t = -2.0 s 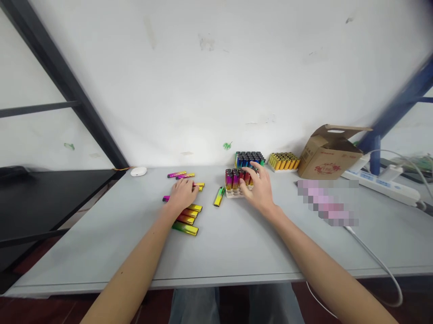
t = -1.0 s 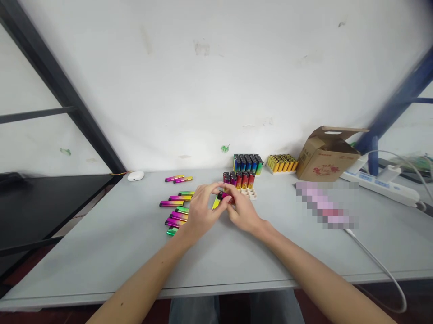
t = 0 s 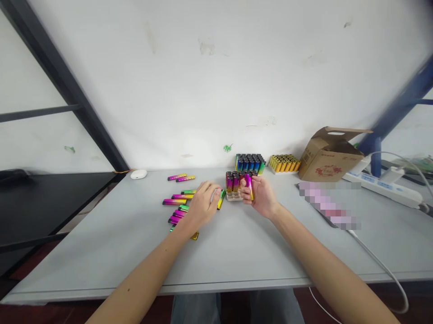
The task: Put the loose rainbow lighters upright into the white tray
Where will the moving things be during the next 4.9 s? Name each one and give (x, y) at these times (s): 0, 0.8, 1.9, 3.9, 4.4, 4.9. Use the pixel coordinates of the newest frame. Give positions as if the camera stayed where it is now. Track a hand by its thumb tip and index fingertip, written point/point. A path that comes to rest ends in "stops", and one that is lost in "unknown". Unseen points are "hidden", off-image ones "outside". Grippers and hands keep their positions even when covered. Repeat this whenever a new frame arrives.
magenta and gold lighter: (249, 186) (251, 185) (256, 184) (240, 184) stops
right hand: (250, 176)/(246, 184) (249, 178)/(253, 190) (253, 176)/(250, 176) (248, 181)/(244, 177) stops

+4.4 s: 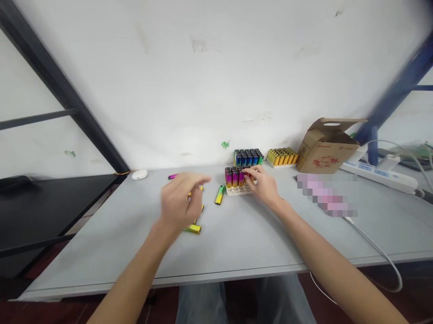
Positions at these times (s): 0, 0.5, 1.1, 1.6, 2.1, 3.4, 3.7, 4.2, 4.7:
magenta and gold lighter: (184, 194) (185, 194) (192, 192) (211, 186) (227, 191) (246, 181) (243, 182) (245, 180) (245, 177)
left hand: (196, 185)/(207, 179) (189, 195)/(183, 188) (186, 198)/(190, 185) (208, 186)/(207, 173) (215, 192)/(211, 174) (215, 192)/(220, 189) stops
right hand: (247, 177)/(242, 173) (246, 178)/(242, 172) (246, 178)/(246, 164) (228, 195)/(225, 183) (226, 195)/(222, 194) (244, 175)/(247, 184) (242, 176)/(244, 186) (245, 170)/(239, 177) (243, 169)/(238, 174)

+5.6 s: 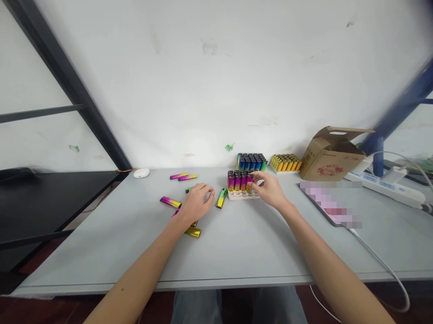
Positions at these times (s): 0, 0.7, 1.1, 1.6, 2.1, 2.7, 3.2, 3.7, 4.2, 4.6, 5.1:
magenta and gold lighter: (187, 178) (187, 178) (187, 178) (189, 183) (198, 181) (230, 193) (252, 181) (255, 185) (252, 186) stops
left hand: (212, 193)/(214, 195) (195, 184)/(192, 178) (191, 182)/(186, 175) (186, 185)/(189, 183) (196, 180)/(195, 173) (216, 192)/(216, 183) (209, 188)/(215, 186) (212, 189)/(216, 193) stops
right hand: (250, 182)/(248, 176) (256, 180)/(253, 175) (257, 176)/(253, 175) (258, 176)/(255, 171) (257, 175)/(254, 170) (229, 201)/(227, 198) (252, 176)/(248, 185) (255, 174)/(257, 190) (249, 178)/(252, 191) (247, 179)/(249, 193) (248, 177)/(243, 178)

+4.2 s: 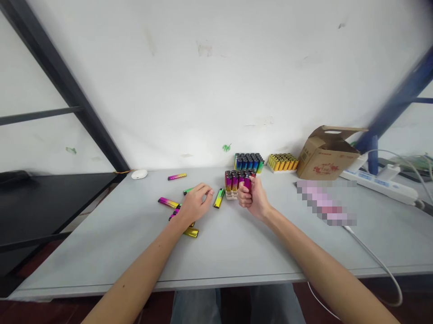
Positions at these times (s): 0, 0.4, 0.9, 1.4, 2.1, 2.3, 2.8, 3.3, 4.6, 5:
magenta and gold lighter: (248, 185) (245, 186) (245, 184) (252, 179) (259, 173) (256, 181) stops
magenta and gold lighter: (177, 176) (177, 176) (177, 176) (177, 176) (177, 176) (177, 176) (177, 176) (179, 178) (240, 186) (248, 188)
left hand: (211, 191)/(213, 196) (211, 191)/(213, 196) (211, 191)/(214, 193) (211, 191)/(214, 185) (207, 189)/(205, 174) (205, 188)/(201, 172) (187, 183)/(182, 178) (181, 183)/(181, 176) (214, 190)/(209, 173) (200, 182)/(202, 175)
right hand: (246, 178)/(248, 190) (243, 179)/(246, 192) (245, 177)/(240, 178) unknown

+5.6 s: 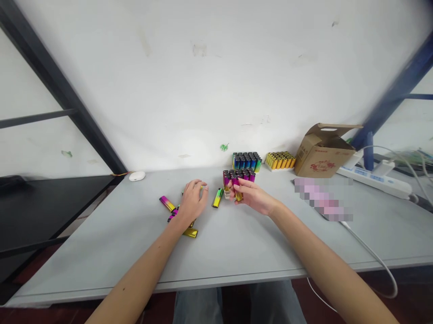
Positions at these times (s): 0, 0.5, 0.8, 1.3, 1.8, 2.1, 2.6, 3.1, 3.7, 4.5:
magenta and gold lighter: (237, 188) (238, 188) (240, 187) (247, 184) (246, 185) (245, 185) (245, 186) (239, 187) (236, 185) (230, 184)
left hand: (206, 188)/(208, 186) (207, 189)/(209, 189) (208, 191)/(210, 193) (208, 191)/(210, 192) (208, 191)/(210, 192) (208, 191)/(210, 192) (208, 191)/(210, 193) (208, 189)/(212, 193) (206, 188)/(208, 191) (197, 185)/(198, 186)
right hand: (233, 186)/(229, 188) (241, 172)/(234, 187) (242, 172)/(238, 184) (246, 174)/(249, 188) (243, 177)/(246, 189) (242, 178)/(245, 189) (254, 168)/(240, 184) (237, 181)/(230, 181) (232, 187)/(226, 182) (233, 188)/(233, 182)

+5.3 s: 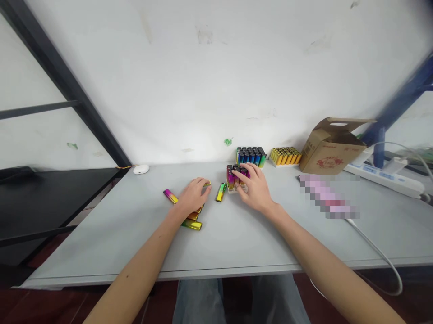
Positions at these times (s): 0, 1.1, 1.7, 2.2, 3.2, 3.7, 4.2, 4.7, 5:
magenta and gold lighter: (171, 196) (192, 184) (198, 177) (201, 183) (205, 184) (203, 183) (211, 185) (221, 187) (225, 190)
left hand: (210, 186)/(211, 186) (189, 186)/(191, 179) (202, 177)/(202, 176) (200, 174)/(200, 188) (208, 181)/(207, 187) (203, 177)/(204, 186) (211, 179)/(215, 185) (224, 187)/(228, 189) (228, 190)/(233, 187)
right hand: (239, 184)/(232, 173) (239, 182)/(236, 172) (241, 179)/(239, 170) (288, 157)/(262, 154) (280, 156)/(257, 154) (279, 156)/(255, 155) (279, 155)/(255, 156) (240, 180)/(235, 175) (235, 184)/(228, 180)

